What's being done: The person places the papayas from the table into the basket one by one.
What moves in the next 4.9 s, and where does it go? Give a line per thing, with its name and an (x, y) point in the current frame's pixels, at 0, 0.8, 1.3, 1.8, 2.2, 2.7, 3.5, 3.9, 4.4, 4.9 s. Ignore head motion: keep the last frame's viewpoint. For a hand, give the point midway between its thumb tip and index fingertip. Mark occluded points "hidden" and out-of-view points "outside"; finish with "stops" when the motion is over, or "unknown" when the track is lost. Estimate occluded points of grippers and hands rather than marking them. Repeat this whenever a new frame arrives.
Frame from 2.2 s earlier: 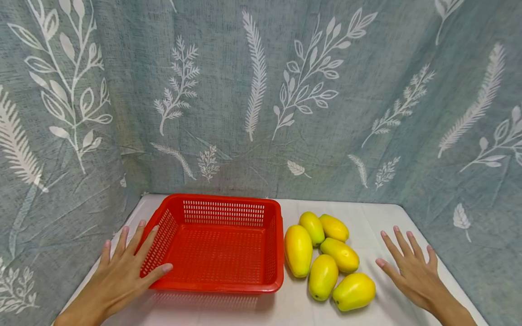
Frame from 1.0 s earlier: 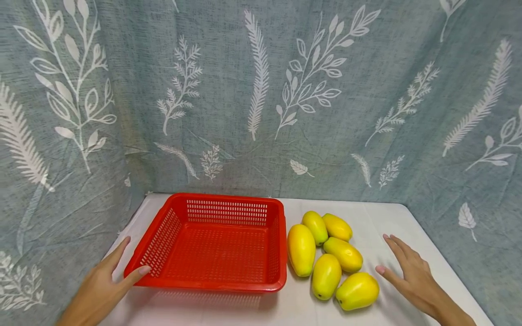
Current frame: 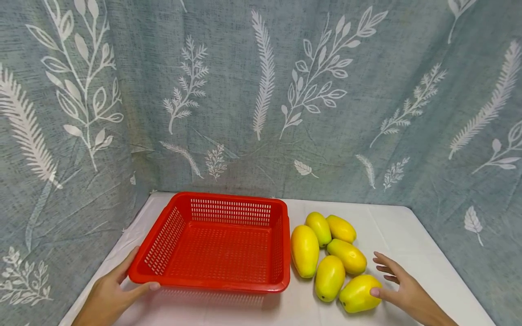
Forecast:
yellow papaya: (360, 293) (361, 295) (361, 297) (362, 296) (359, 283) (343, 276) (297, 263) (287, 258) (270, 255) (249, 255)
right hand: (357, 263) (346, 281) (343, 287) (344, 284) (342, 270) (328, 264) (285, 254) (275, 249) (259, 245) (256, 243)

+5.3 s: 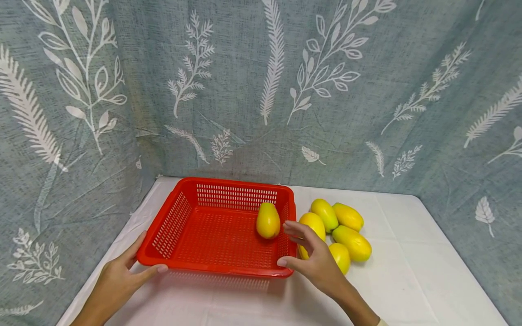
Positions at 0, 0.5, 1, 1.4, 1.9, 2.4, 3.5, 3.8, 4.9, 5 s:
right hand: (271, 236) (283, 236) (302, 235) (318, 234) (341, 230) (347, 230) (340, 234) (340, 234) (344, 229) (344, 228)

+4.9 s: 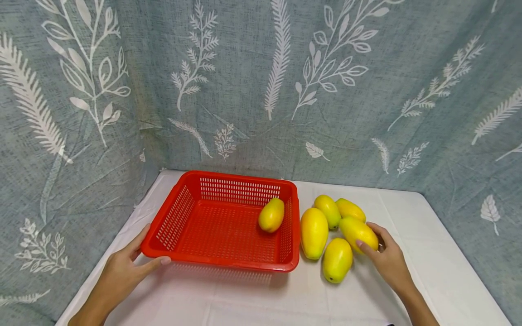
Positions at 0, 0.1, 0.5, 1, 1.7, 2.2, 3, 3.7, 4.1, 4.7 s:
yellow papaya: (359, 235) (358, 234) (354, 230) (343, 229) (323, 227) (305, 229) (282, 232) (214, 241) (203, 209) (203, 209)
right hand: (348, 226) (347, 225) (344, 223) (334, 223) (315, 223) (297, 224) (276, 228) (285, 231) (292, 233) (304, 234)

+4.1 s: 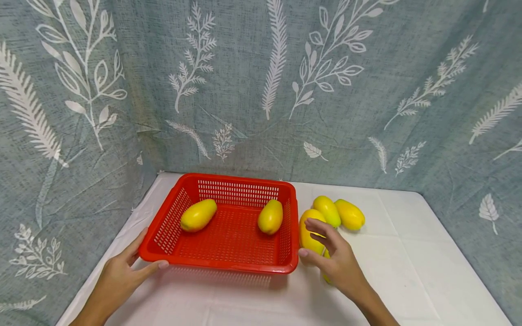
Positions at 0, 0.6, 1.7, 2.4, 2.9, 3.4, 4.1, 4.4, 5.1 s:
yellow papaya: (334, 252) (334, 252) (334, 252) (334, 252) (334, 252) (326, 257) (327, 259) (328, 258) (330, 238)
right hand: (291, 233) (304, 233) (322, 235) (330, 239) (327, 240) (319, 243) (314, 248) (314, 248) (319, 240)

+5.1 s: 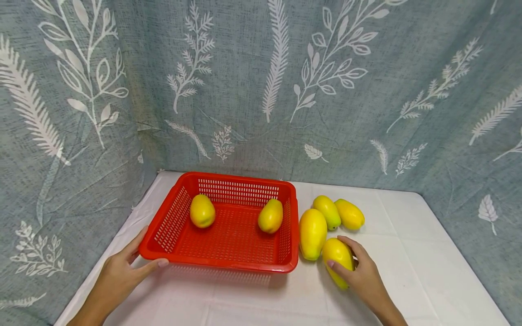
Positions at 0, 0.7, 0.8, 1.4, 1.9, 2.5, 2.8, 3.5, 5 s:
yellow papaya: (338, 263) (337, 259) (335, 257) (322, 250) (308, 244) (294, 241) (289, 239) (249, 249) (211, 232)
right hand: (319, 243) (319, 239) (318, 238) (306, 233) (295, 226) (280, 225) (274, 223) (276, 222) (321, 228)

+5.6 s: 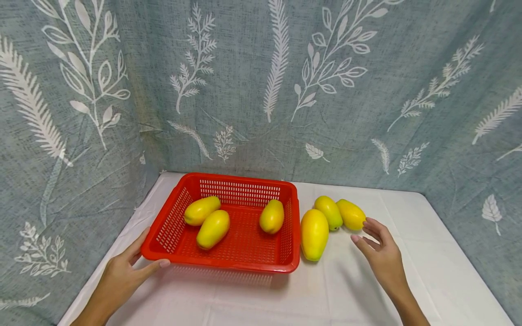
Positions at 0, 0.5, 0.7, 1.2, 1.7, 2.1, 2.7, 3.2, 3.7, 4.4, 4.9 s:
yellow papaya: (351, 215) (351, 215) (351, 215) (351, 215) (351, 215) (350, 213) (349, 214) (351, 213) (349, 209) (337, 207) (324, 209)
right hand: (345, 222) (351, 218) (351, 217) (347, 216) (343, 212) (338, 212) (340, 212) (344, 211) (341, 207) (330, 205) (316, 208)

